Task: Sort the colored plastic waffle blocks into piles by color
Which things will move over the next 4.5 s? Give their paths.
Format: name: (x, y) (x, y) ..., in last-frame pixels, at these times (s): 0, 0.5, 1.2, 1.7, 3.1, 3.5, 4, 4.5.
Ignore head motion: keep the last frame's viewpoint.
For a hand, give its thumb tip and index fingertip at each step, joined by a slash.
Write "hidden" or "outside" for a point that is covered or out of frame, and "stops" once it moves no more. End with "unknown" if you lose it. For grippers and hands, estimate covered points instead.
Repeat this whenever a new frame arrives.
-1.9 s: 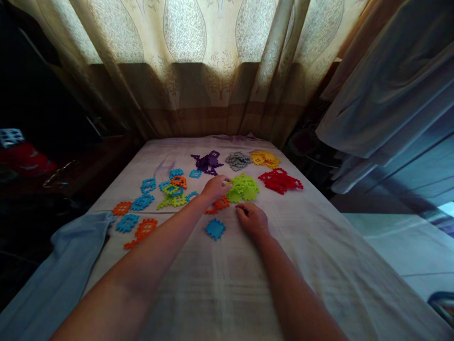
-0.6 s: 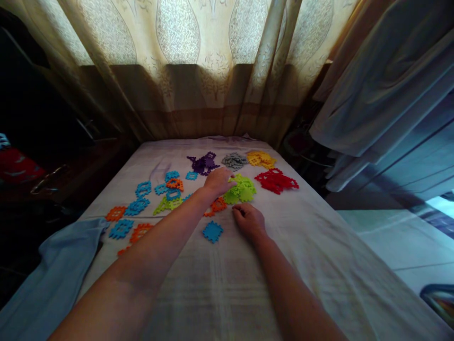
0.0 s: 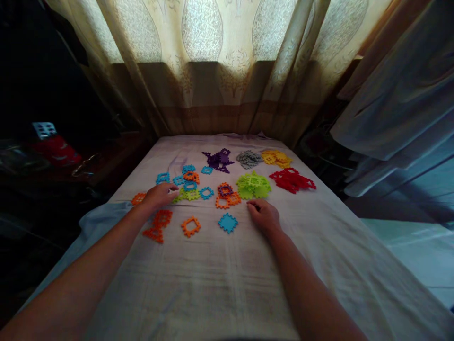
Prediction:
solid blue square block: (228, 223) (228, 223) (228, 223) (228, 223) (228, 223) (228, 223) (228, 223) (218, 210)
lime green square block: (192, 195) (192, 195) (192, 195) (194, 194) (245, 182) hidden hidden hidden
left hand: (178, 193)/(178, 190) (171, 198)/(173, 192) (240, 179)/(240, 171) (191, 198)/(191, 193) (247, 186)/(244, 179) (230, 204)/(229, 195) (202, 210)/(202, 195) (191, 226)/(184, 204)
right hand: (251, 205)/(247, 205) (251, 205)/(247, 205) (251, 204)/(246, 204) (251, 205)/(246, 204) (250, 204)/(245, 203) (250, 204)/(245, 204) (249, 205)/(245, 205) (216, 216)/(220, 206)

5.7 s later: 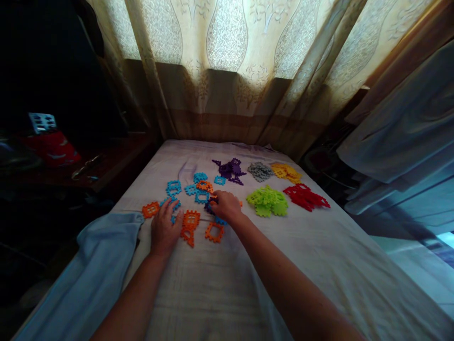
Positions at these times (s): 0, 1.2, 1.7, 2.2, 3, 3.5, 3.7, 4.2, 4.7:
solid blue square block: (221, 221) (221, 221) (221, 221) (221, 221) (221, 221) (221, 221) (221, 221) (221, 221) (245, 224)
small blue square block: (220, 180) (220, 180) (220, 180) (220, 180) (220, 180) (220, 180) (220, 180) (219, 191) (221, 191)
orange waffle square block: (150, 209) (150, 209) (150, 209) (150, 209) (153, 204) (160, 202) (159, 203) (177, 209) (176, 206)
left hand: (180, 211)/(179, 201) (174, 210)/(172, 202) (173, 210)/(166, 201) (176, 210)/(172, 201) (175, 210)/(169, 201) (176, 210)/(171, 200) (174, 210)/(166, 200) (182, 211)/(179, 202) (176, 213)/(174, 205)
right hand: (213, 203)/(212, 196) (214, 182)/(211, 181) (189, 185)/(192, 178) (252, 205)/(255, 191) (235, 195)/(236, 182) (173, 188)/(179, 178) (171, 197)/(172, 189) (223, 199)/(219, 196) (244, 231)/(245, 215)

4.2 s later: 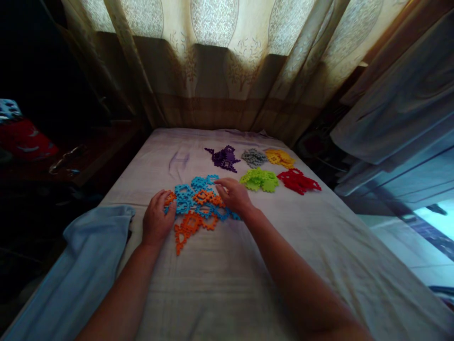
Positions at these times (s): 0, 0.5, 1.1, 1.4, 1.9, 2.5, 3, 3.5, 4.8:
solid blue square block: (235, 214) (239, 210) (262, 205) (263, 205) hidden hidden hidden hidden hidden
blue square frame block: (221, 212) (221, 212) (221, 212) (222, 212) (246, 200) (267, 204) (267, 204) hidden hidden
blue square frame block: (186, 189) (186, 189) (186, 189) (186, 189) (186, 189) (186, 189) (204, 210) (267, 198) hidden
right hand: (216, 187)/(212, 184) (238, 217)/(239, 202) (253, 206)/(256, 197) (223, 222)/(221, 214) (245, 208)/(243, 208) (239, 207)/(238, 205) (206, 217)/(203, 210) (263, 201)/(262, 200) (195, 209)/(193, 207)

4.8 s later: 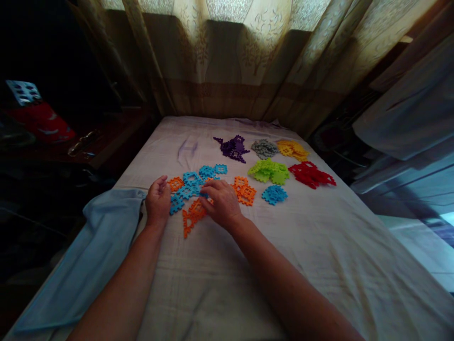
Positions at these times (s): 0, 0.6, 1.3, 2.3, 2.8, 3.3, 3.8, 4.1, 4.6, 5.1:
blue lattice square block: (176, 204) (175, 204) (196, 197) (280, 196) hidden hidden hidden hidden hidden hidden
blue cross-pattern square block: hidden hidden hidden (188, 189) (188, 189) (188, 187) (249, 197) (274, 195) hidden hidden
right hand: (202, 196)/(201, 194) (285, 195)/(284, 194) (248, 202)/(243, 197) (293, 195)/(295, 190) (280, 195)/(275, 192) (252, 201)/(248, 199) (257, 199)/(254, 194) (284, 197)/(281, 192) (271, 196)/(266, 194) (265, 198)/(259, 197)

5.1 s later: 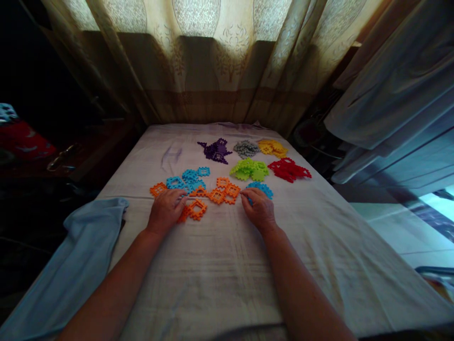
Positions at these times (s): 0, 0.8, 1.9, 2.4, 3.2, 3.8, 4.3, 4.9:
blue waffle block: hidden hidden (191, 175) (191, 175) (191, 175) (194, 179) (261, 186) hidden
left hand: (186, 199)/(188, 196) (182, 190)/(182, 188) (187, 206)/(185, 208) (186, 197)/(191, 188) (185, 190)/(188, 189) (196, 183)/(198, 178) (256, 179)/(257, 174) (207, 198)/(200, 185)
right hand: (243, 196)/(238, 195) (279, 187)/(274, 184) (273, 187)/(268, 185) (272, 187)/(267, 185) (271, 187)/(267, 186) (276, 186)/(271, 184) stops

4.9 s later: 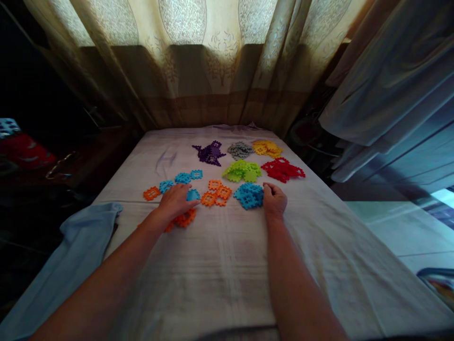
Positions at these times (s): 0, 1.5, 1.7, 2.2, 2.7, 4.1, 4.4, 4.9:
small blue square block: (196, 174) (196, 174) (196, 174) (196, 174) (199, 174) (202, 177) (224, 189) hidden
small solid blue block: (193, 195) (235, 192) (235, 192) (235, 192) (235, 192) hidden hidden hidden
left hand: (198, 201)/(192, 188) (208, 205)/(206, 196) (197, 193)/(193, 190) (184, 182)/(182, 175) (197, 180)/(196, 172) (203, 181)/(200, 170) (229, 195)/(225, 180) (240, 201)/(236, 184)

